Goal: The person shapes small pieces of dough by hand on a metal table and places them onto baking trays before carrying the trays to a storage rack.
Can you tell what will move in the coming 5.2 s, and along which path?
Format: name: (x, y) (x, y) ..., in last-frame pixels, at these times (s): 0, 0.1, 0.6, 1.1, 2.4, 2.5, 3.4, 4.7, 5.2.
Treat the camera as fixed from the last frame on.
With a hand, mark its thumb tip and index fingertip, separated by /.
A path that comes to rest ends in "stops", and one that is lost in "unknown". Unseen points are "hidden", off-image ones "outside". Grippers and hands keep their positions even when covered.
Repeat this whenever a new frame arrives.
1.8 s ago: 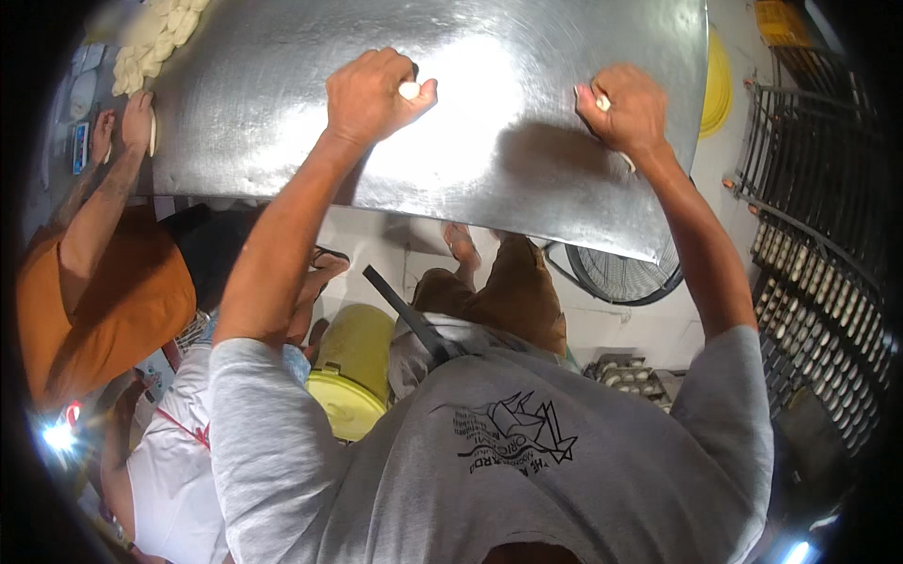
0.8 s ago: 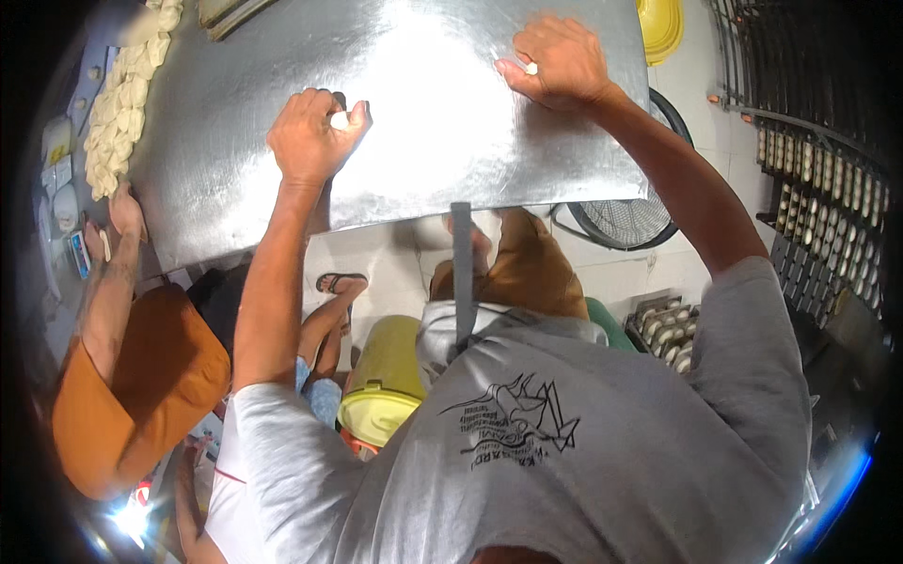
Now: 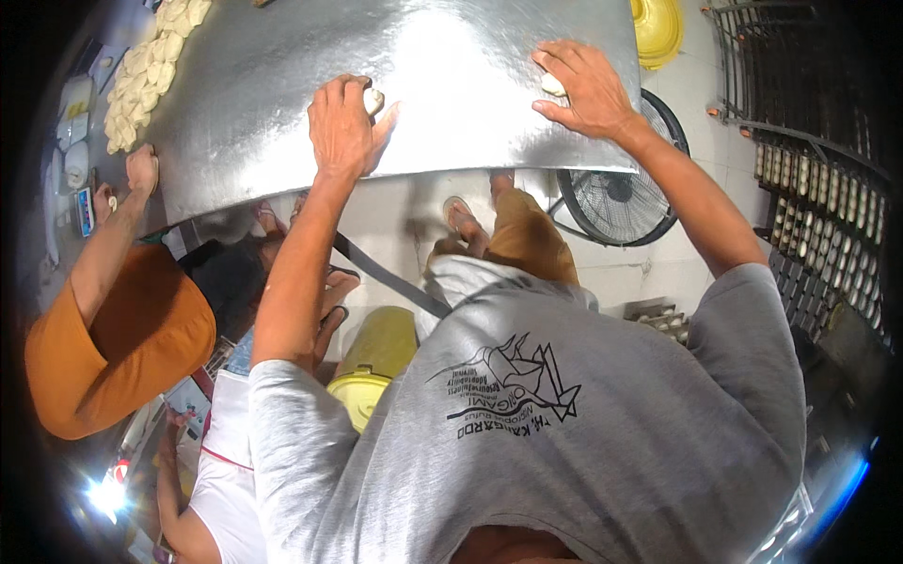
dough piece shaped into a roll: (370, 100) (363, 99) (373, 108) (377, 153) (389, 110) (390, 107) (382, 130) outside outside
dough piece shaped into a roll: (553, 85) (552, 77) (554, 79) (590, 107) (556, 38) (556, 60) outside outside outside
left hand: (395, 94)/(362, 81) (394, 91)/(364, 89) (400, 106)/(367, 99) (429, 188)/(383, 141) (377, 38)/(316, 23) (405, 93)/(352, 70) (365, 149)/(363, 87) outside outside
right hand: (536, 90)/(543, 57) (531, 81)/(550, 65) (529, 81)/(545, 59) (575, 157)/(577, 99) (474, 27)/outside (510, 87)/(507, 29) outside outside outside

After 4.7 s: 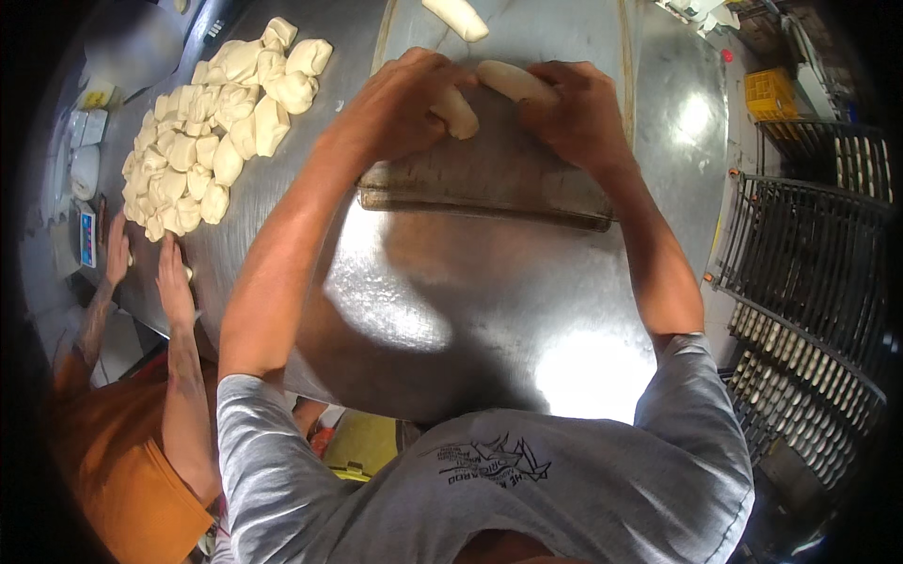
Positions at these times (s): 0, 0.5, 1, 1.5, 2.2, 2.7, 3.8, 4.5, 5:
dough piece shaped into a roll: (516, 82) (567, 34) (576, 37) (574, 45) (574, 45) (574, 45) (574, 45) hidden hidden
dough piece shaped into a roll: (454, 16) (475, 25) (450, 16) (450, 16) (450, 16) (450, 16) (450, 16) hidden hidden
pale dough piece: hidden hidden hidden (284, 90) (446, 347) (464, 386) hidden hidden hidden
pale dough piece: hidden hidden hidden (312, 62) (577, 327) (597, 376) (615, 377) hidden hidden
left hand: (430, 118)/(466, 78) (450, 58)/(485, 8) (415, 53)/outside (313, 99)/(308, 69) (456, 366)/(447, 332) (486, 394)/(465, 368) (495, 344)/(488, 320) (509, 360)/(499, 321) (488, 361)/(488, 328)
right hand: (525, 100)/(534, 67) (566, 49)/(582, 34) (541, 39)/(564, 11) (327, 64)/(297, 49) (575, 350)/(580, 316) (587, 380)/(604, 354) (596, 329)/(618, 295) (589, 344)/(606, 313) (582, 353)/(601, 326)

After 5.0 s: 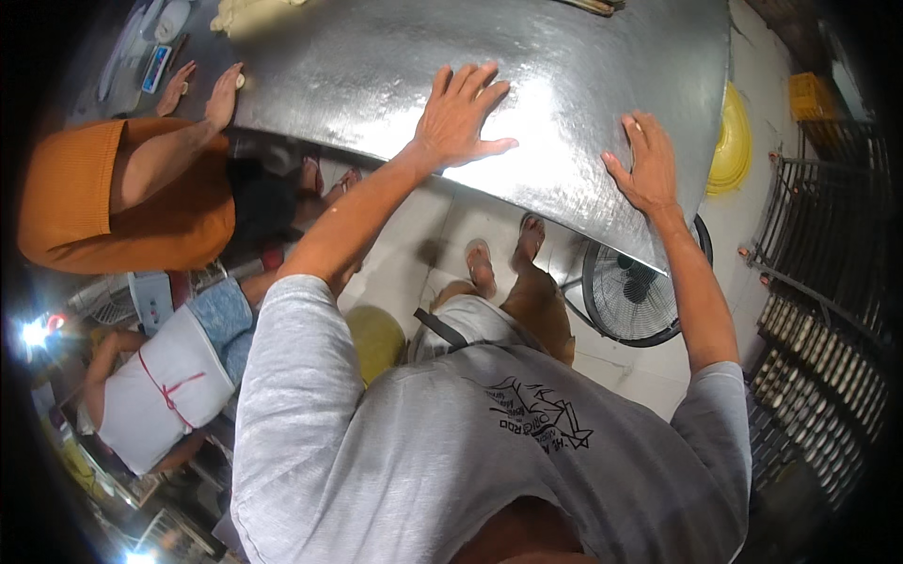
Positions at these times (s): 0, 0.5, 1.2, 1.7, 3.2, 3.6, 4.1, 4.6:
pale dough piece: hidden (430, 151) (480, 120) (478, 111) (478, 135) (467, 142) (460, 175) (468, 160)
pale dough piece: hidden (643, 183) (633, 163) (633, 159) (637, 184) (637, 184) (652, 212) (639, 194)
left hand: (505, 140)/(508, 89) (508, 96)/(500, 76) (497, 122)/(486, 105) (500, 116)/(484, 93) (498, 138)/(477, 125) (485, 158)/(470, 131) (481, 218)/(462, 159) (491, 167)/(467, 115)
right hand: (608, 158)/(625, 126) (620, 118)/(632, 111) (615, 154)/(634, 132) (614, 145)/(635, 144) (614, 163)/(635, 167) (616, 176)/(632, 163) (603, 240)/(631, 192) (601, 193)/(627, 154)

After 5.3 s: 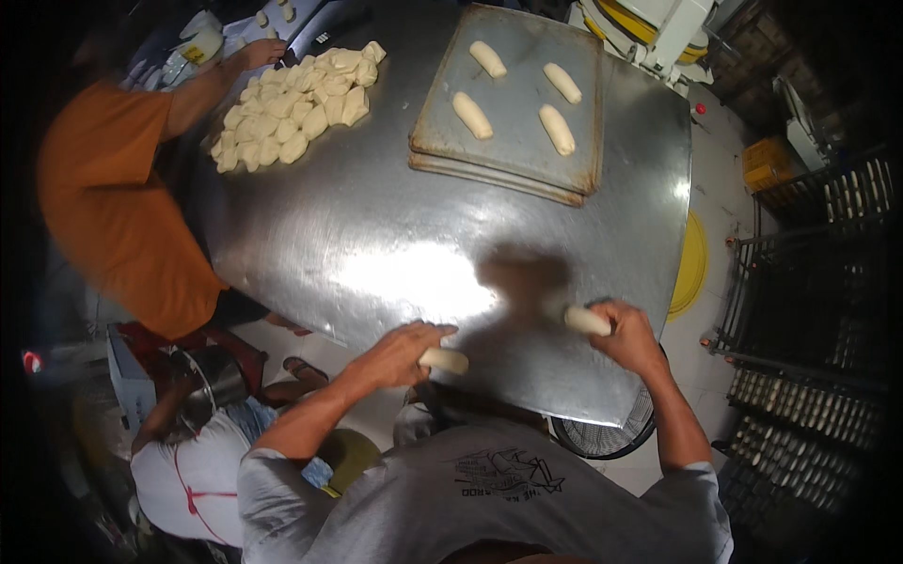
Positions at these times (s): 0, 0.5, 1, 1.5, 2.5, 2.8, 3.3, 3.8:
pale dough piece: (443, 360) (451, 368) (466, 287) (620, 40) (692, 124) stops
pale dough piece: (587, 321) (524, 3) (657, 105) stops
metal baking tray: (514, 93) (514, 93) (514, 93) (514, 93) (529, 96) (595, 155) (661, 184) (654, 161)
left hand: (423, 367)/(451, 331) (419, 345)/(435, 306) (431, 243)/(430, 198) (442, 149)/(420, 126) (450, 136)/(440, 135) (540, 226)/(516, 214) (608, 281)/(594, 245) (421, 187)/(405, 164)
right hand: (593, 337)/(591, 314) (499, 15)/(514, 3) (462, 221)/(441, 169) (572, 31)/(587, 24) (608, 136)/(609, 145) (668, 198)/(666, 208) (710, 244)/(708, 250) (674, 237)/(679, 225)

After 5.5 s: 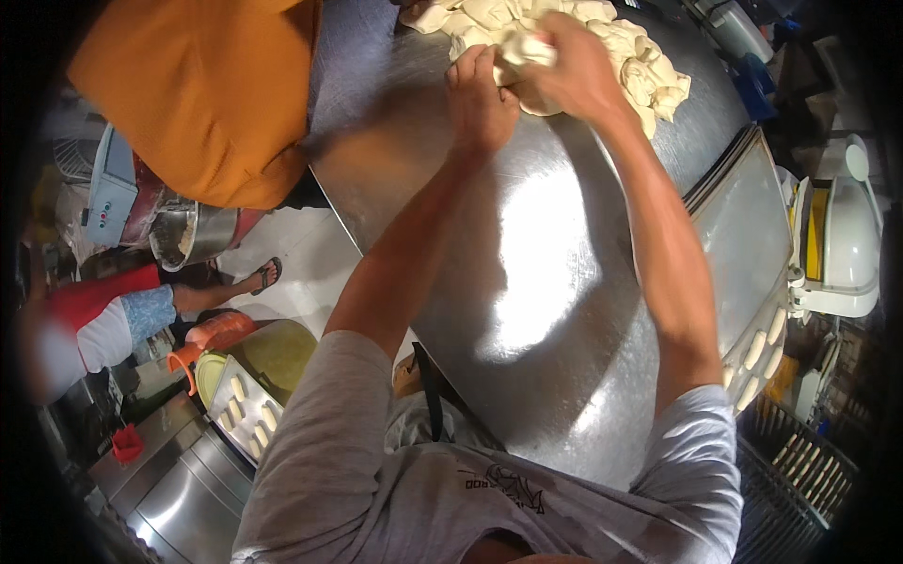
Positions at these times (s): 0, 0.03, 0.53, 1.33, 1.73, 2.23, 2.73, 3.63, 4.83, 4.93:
pale dough piece: (494, 68) (497, 69) (533, 84) (549, 335) (540, 351) (540, 360) (524, 358) (493, 355) stops
pale dough piece: (531, 49) (556, 59) (584, 304) (602, 395) (589, 413) (596, 421) (587, 415) hidden hidden (596, 453)
left hand: (511, 87)/(503, 47) (511, 87)/(505, 47) (531, 100)/(540, 72) (560, 351)/(556, 301) (527, 368)/(549, 332) (523, 367)/(536, 348) (571, 351)/(576, 295) (566, 345)/(580, 317) (533, 380)/(553, 337) (539, 364)/(547, 333)
right hand: (540, 60)/(556, 52) (561, 73)/(581, 62) (586, 322)/(602, 296) (581, 398)/(628, 371) (582, 429)/(611, 398) (585, 432)/(604, 415) (587, 406)/(632, 390) (608, 394)/(627, 385) (600, 422)/(626, 407) (610, 422)/(629, 408)

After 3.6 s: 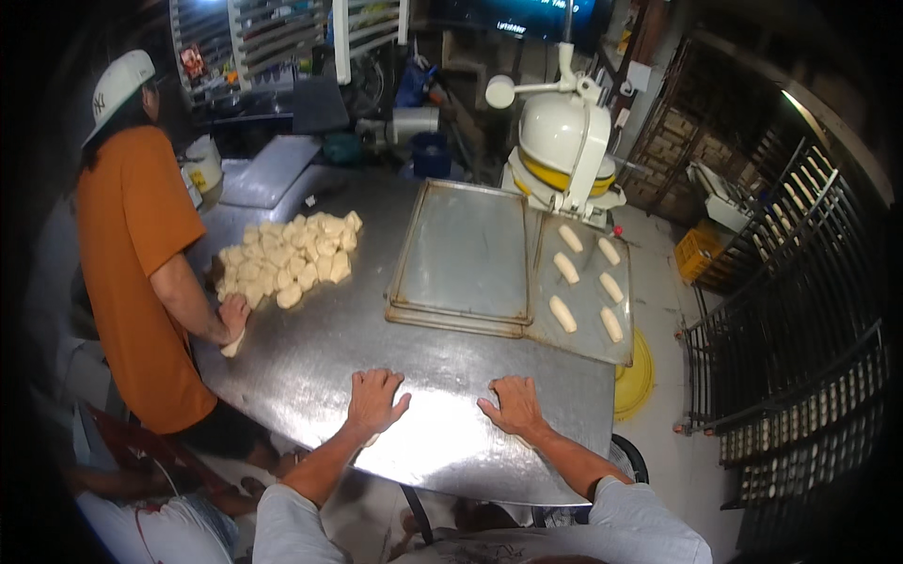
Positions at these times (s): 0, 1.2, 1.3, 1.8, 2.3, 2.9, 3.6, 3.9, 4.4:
pale dough piece: (371, 436) (368, 434) (368, 434) (383, 415) stops
pale dough piece: hidden hidden (531, 439) (516, 426) (509, 426) (514, 434) (520, 419) (518, 424) (512, 432)
left hand: (407, 395)/(398, 375) (404, 429)/(390, 396) (394, 416)/(384, 397) (395, 419)/(381, 396) (390, 417)/(376, 399) (394, 426)/(379, 404) (392, 412)/(378, 405) (386, 412)/(377, 409) (397, 422)/(378, 408)
right hand: (481, 400)/(493, 383) (500, 419)/(502, 393) (505, 412)/(503, 390) (499, 417)/(507, 400) (494, 421)/(506, 402) (497, 433)/(508, 409) (507, 424)/(522, 421) (500, 426)/(516, 411) (496, 433)/(512, 420)

